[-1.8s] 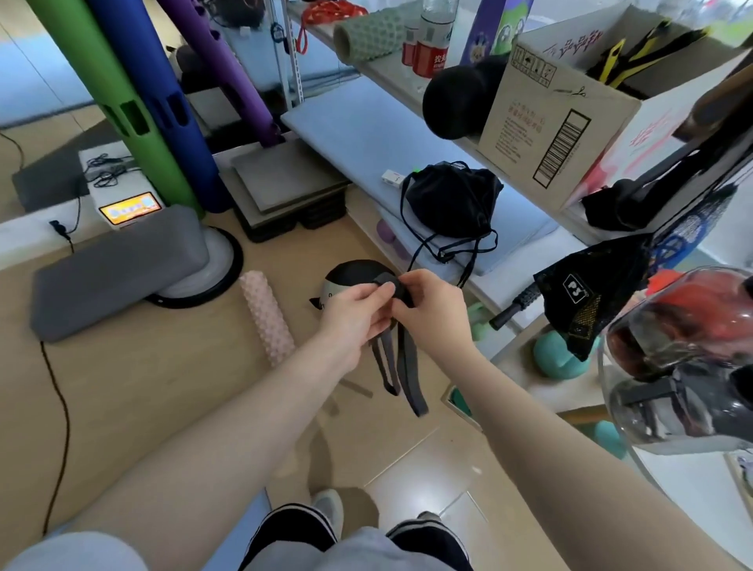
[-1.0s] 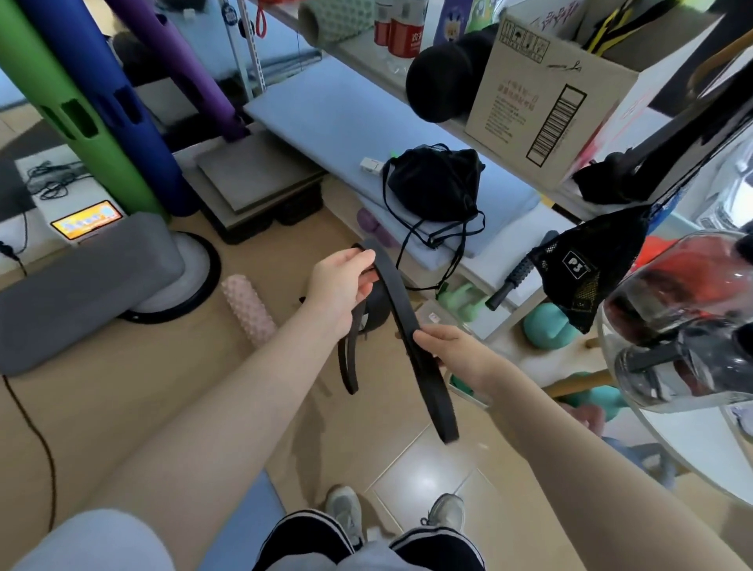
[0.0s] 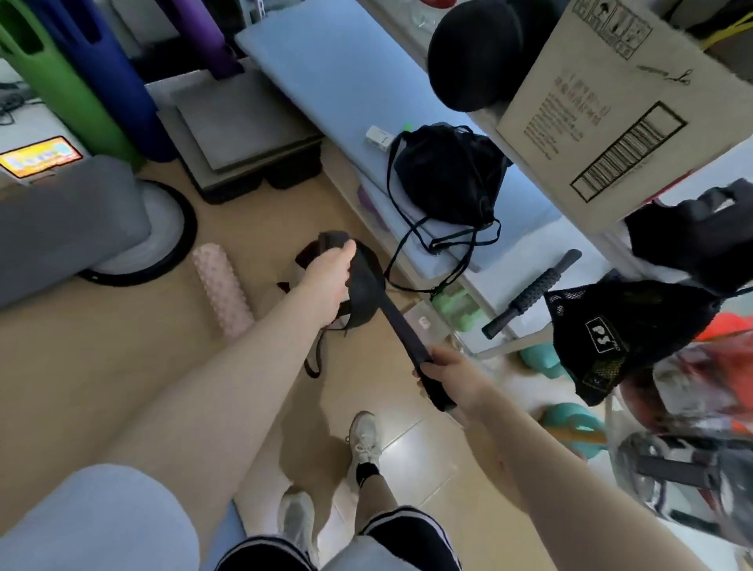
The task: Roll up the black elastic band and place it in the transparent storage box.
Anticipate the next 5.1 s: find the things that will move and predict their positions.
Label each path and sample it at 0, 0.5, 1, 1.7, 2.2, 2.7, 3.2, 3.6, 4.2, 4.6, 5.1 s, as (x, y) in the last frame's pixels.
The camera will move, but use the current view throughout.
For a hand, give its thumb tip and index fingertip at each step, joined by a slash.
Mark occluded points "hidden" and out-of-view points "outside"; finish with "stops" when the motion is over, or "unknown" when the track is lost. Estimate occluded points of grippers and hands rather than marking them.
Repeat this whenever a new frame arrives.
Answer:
black elastic band: (393, 316) (337, 418) (378, 400) (371, 422) (374, 404) (381, 379) (378, 386) (379, 393) (379, 396) stops
left hand: (357, 243)/(352, 253) (354, 439)/(359, 451) (390, 426)/(385, 413) (377, 430)/(383, 439) (370, 415)/(365, 404) (375, 345)/(378, 324) (383, 442)/(385, 443) (384, 457)/(383, 448) (384, 467)/(391, 460) stops
right hand: (424, 370)/(411, 361) (370, 433)/(367, 431) (395, 440)/(389, 428) (406, 454)/(402, 453) (408, 441)/(406, 442) (408, 413)/(405, 413) (395, 443)/(392, 438) (388, 453)/(386, 448) (391, 466)/(388, 462) (388, 469)/(390, 465) (388, 474)/(387, 468)

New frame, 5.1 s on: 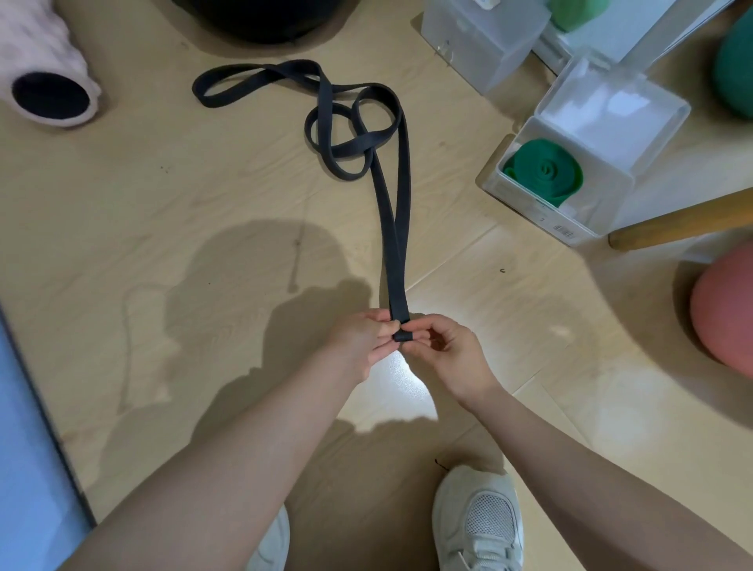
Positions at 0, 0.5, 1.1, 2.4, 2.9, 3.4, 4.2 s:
black elastic band: (374, 159) (374, 160) (377, 148) (354, 158) (352, 163) (351, 167) (348, 171)
left hand: (400, 329)/(400, 317) (404, 327)/(400, 316) (405, 296)/(408, 295) (385, 308)/(384, 293) (396, 314)/(394, 298) (386, 323)/(384, 315) (379, 335)/(381, 326)
right hand: (404, 347)/(400, 332) (405, 325)/(408, 325) (406, 299)/(399, 293) (387, 316)/(382, 319) (390, 316)/(387, 326) (380, 332)/(387, 294) (391, 339)/(381, 335)

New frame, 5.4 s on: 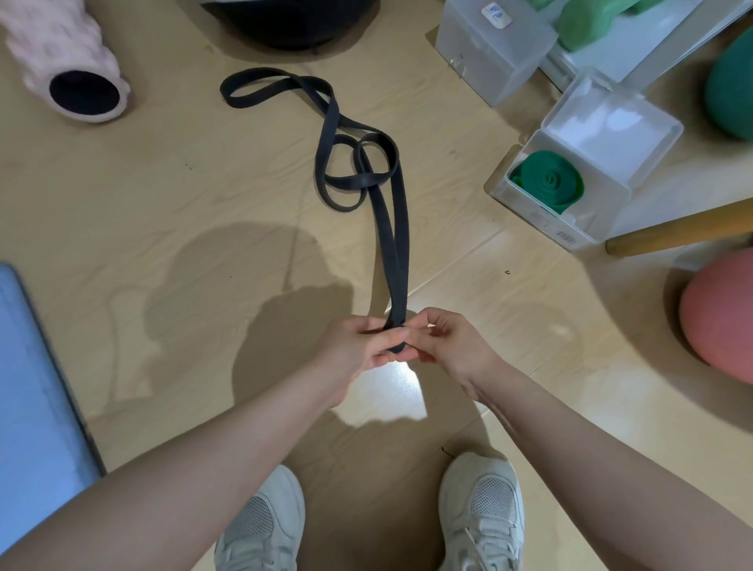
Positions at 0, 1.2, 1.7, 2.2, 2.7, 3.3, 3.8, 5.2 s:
black elastic band: (372, 185) (291, 187) (271, 183) (290, 197) (314, 198) (321, 197) (316, 205) (312, 213)
left hand: (407, 333)/(406, 329) (237, 325)/(245, 310) (291, 302)/(278, 291) (320, 307)/(292, 288) (344, 316)/(333, 300) (341, 314)/(337, 294) (348, 297)/(352, 288) (355, 320)/(350, 306)
right hand: (398, 331)/(402, 336) (254, 303)/(267, 299) (293, 285)/(272, 312) (305, 286)/(303, 277) (353, 308)/(343, 299) (361, 287)/(350, 283) (358, 314)/(348, 286) (362, 334)/(346, 296)

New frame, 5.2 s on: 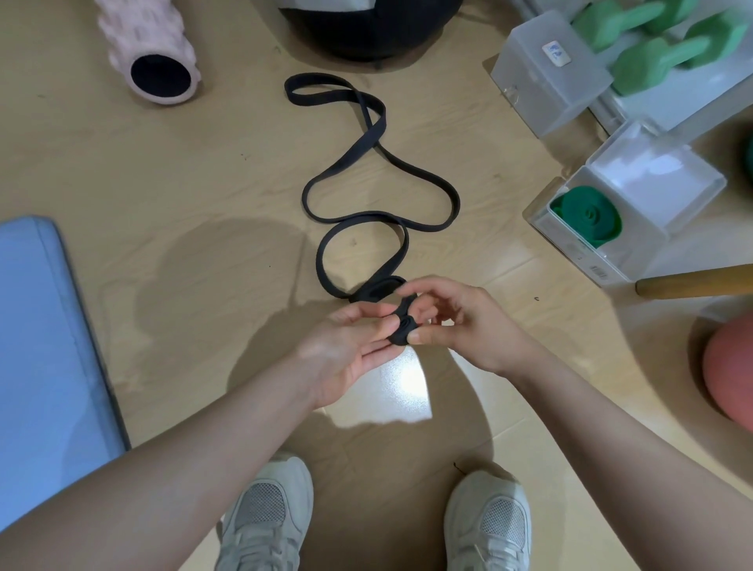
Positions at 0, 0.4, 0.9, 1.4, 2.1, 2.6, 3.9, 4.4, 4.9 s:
black elastic band: (374, 217) (375, 216) (380, 218) (382, 220) (386, 220) (385, 220) (390, 224) (388, 225) (373, 227)
left hand: (399, 323)/(396, 310) (390, 312)/(388, 300) (375, 284)/(376, 271) (393, 298)/(380, 287) (394, 314)/(392, 299) (389, 318)/(389, 304) (397, 317)/(395, 309) (396, 317)/(392, 309) (324, 324)/(321, 310)
right hand: (405, 338)/(396, 299) (393, 318)/(383, 283) (383, 290)/(398, 274) (380, 307)/(396, 284) (377, 329)/(380, 268) (398, 307)/(385, 306) (395, 329)/(383, 294) (387, 330)/(388, 286) (388, 233)/(388, 215)

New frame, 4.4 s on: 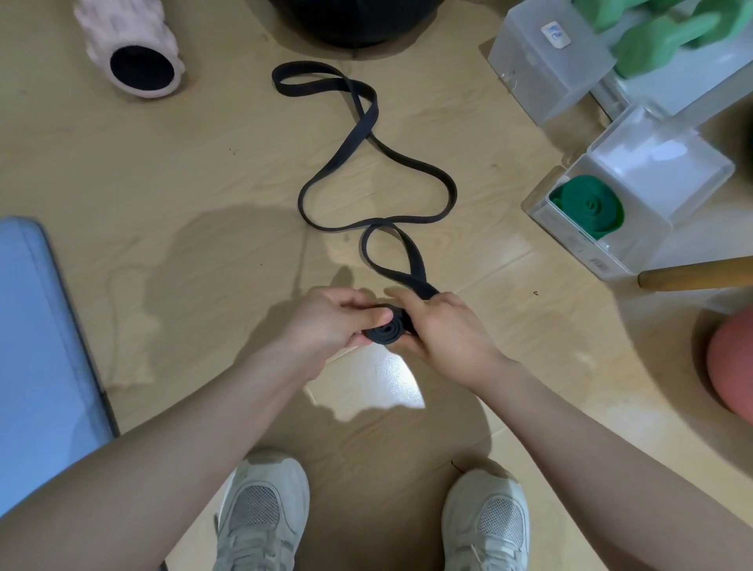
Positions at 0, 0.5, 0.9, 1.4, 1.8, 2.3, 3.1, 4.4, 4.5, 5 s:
black elastic band: (379, 221) (365, 223) (389, 239) (463, 268) (432, 258) (430, 251) (436, 248) (441, 248) (439, 243) (436, 241)
left hand: (389, 317)/(385, 309) (315, 324)/(312, 310) (314, 308)/(310, 298) (332, 313)/(328, 304) (291, 314)/(283, 305) (301, 276)/(301, 271) (351, 331)/(353, 325) (358, 325)/(361, 321) (351, 314)/(354, 311) (350, 295)/(355, 292)
right hand: (380, 330)/(381, 284) (381, 229)/(382, 210) (437, 253)/(439, 252) (404, 281)/(401, 254) (319, 312)/(318, 303) (289, 308)/(317, 262) (341, 354)/(325, 304) (365, 349)/(349, 287) (364, 336)/(363, 268) (403, 289)/(378, 268)

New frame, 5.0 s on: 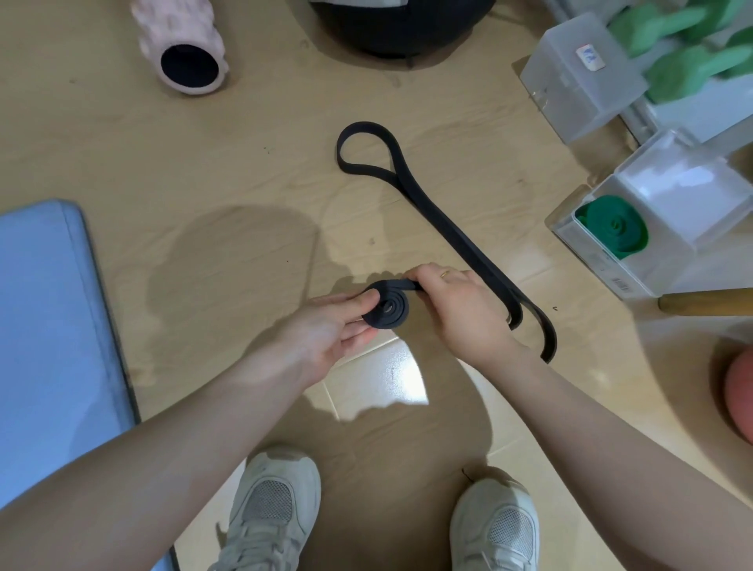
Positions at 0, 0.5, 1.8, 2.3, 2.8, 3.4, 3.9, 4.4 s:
black elastic band: (466, 250) (463, 247) (461, 245) (466, 249) (476, 258) stops
left hand: (379, 296)/(382, 294) (366, 295)/(365, 292) (357, 301)/(354, 300) (388, 320)/(387, 326) (398, 330)/(391, 322) (398, 331)/(394, 326) (385, 304)/(383, 304) (398, 331)/(396, 325)
right hand: (429, 294)/(406, 272) (358, 327)/(392, 292) (361, 342)/(374, 286) (377, 360)/(379, 306) (392, 360)/(385, 299) (398, 374)/(386, 299) (420, 342)/(401, 292) (398, 358)/(404, 306)

